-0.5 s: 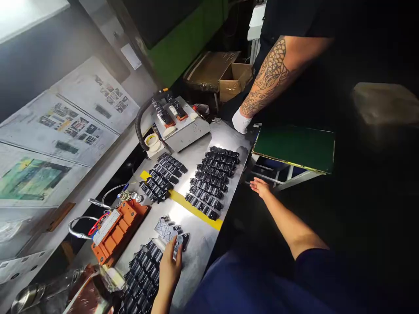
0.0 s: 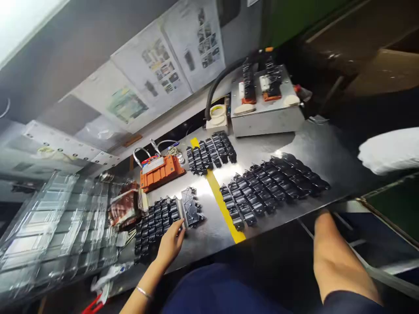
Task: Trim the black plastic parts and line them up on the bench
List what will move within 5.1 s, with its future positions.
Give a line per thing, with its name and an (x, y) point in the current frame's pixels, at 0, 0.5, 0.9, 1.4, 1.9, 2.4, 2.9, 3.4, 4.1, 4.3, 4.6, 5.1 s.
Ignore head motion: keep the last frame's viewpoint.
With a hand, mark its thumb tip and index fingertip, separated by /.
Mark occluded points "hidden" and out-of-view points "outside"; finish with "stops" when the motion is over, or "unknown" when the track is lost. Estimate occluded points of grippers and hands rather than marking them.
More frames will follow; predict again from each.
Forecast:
amber film strip: hidden hidden hidden (103, 222) (84, 224) (127, 190) (140, 184) (133, 179) (147, 167) stops
left hand: (182, 230)/(185, 221) (122, 231)/(122, 222) (116, 228)/(119, 216) (100, 228)/(109, 227) (98, 229)/(103, 229) (106, 222)/(108, 224) (159, 163)/(164, 161) (172, 154)/(174, 153) (145, 171)/(140, 176) stops

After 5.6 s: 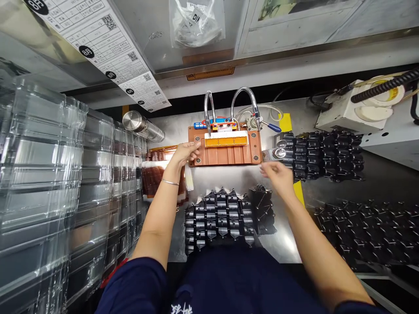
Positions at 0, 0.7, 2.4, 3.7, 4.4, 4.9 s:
black plastic part: (263, 211) (258, 202) (226, 149) outside hidden hidden
clear tray of black parts: (29, 174) (29, 174) (29, 174) (29, 174) (20, 178) outside
left hand: (203, 143)/(198, 149) (235, 203)/(233, 180) (213, 158)/(202, 150) outside (65, 293)/outside (61, 302)/outside
right hand: (260, 165)/(262, 166) (262, 192)/(248, 191) (241, 161)/(247, 145) (188, 293)/(191, 262) outside outside

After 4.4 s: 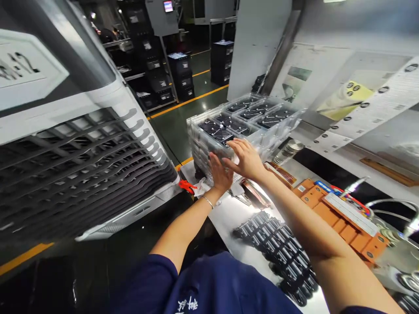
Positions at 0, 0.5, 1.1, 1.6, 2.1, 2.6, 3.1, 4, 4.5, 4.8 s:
clear tray of black parts: (244, 120) (241, 121) (233, 144) (166, 226) outside outside outside outside hidden hidden
left hand: (232, 168)/(213, 155) (235, 168)/(216, 153) (187, 175)/(185, 170) outside/(130, 295) outside unknown
right hand: (226, 160)/(226, 148) (225, 127)/(222, 128) (212, 171)/(211, 161) unknown

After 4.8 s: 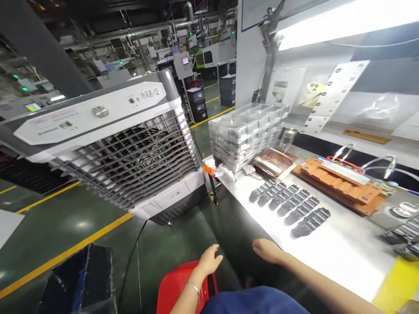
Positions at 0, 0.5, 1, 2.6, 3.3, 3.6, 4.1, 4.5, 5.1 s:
empty clear plastic tray: (249, 120) (249, 120) (253, 124) (251, 53) (243, 124) (235, 125) stops
amber film strip: hidden hidden hidden hidden hidden hidden (275, 159) (294, 158) (289, 156)
left hand: (219, 257)/(218, 246) (236, 170)/(235, 164) (248, 153)/(245, 147) (239, 148)/(237, 138) (237, 128)/(239, 126) (263, 153)/(262, 153) (274, 153)/(272, 159) (292, 164)/(295, 163) (289, 161)/(293, 163)
right hand: (253, 249)/(254, 253) (236, 137)/(235, 132) (236, 130)/(232, 128) (234, 76)/(233, 79) (266, 141)/(269, 137) (271, 166)/(272, 164) (276, 164)/(276, 163) (292, 160)/(288, 159) (295, 155)/(291, 161)

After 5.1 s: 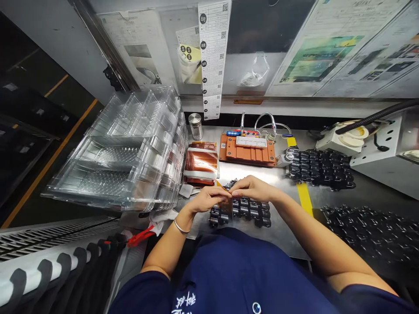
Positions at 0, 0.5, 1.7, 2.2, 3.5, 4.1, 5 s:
amber film strip: (222, 190) (272, 164) (285, 159) (261, 146) (253, 143) stops
left hand: (227, 199)/(233, 200) (196, 166)/(194, 167) (297, 142)/(297, 143) (247, 142)/(244, 148) (240, 142)/(236, 144) (239, 143)/(238, 146) (242, 142)/(235, 142)
right hand: (231, 196)/(228, 199) (294, 170)/(294, 171) (303, 165)/(295, 167) (276, 146)/(275, 148) (272, 163)/(273, 169) (266, 145)/(269, 148) (265, 144)/(269, 147)

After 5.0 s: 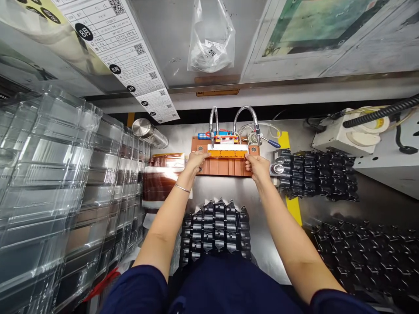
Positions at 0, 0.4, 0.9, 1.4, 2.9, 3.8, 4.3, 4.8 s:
black plastic part: (244, 233) (244, 233) (244, 233) (244, 233) (227, 165) (228, 165) (219, 216) outside
left hand: (212, 153)/(203, 155) (213, 152)/(203, 155) (212, 153)/(203, 155) (212, 152)/(204, 155) (221, 171)/(224, 166) (215, 174)/(206, 163) (184, 275)/(197, 267) outside
right hand: (244, 153)/(249, 159) (244, 152)/(251, 159) (244, 152)/(251, 158) (244, 152)/(250, 158) (237, 173)/(233, 166) (244, 176)/(249, 160) (201, 302)/(195, 284) (165, 215)/(159, 200)

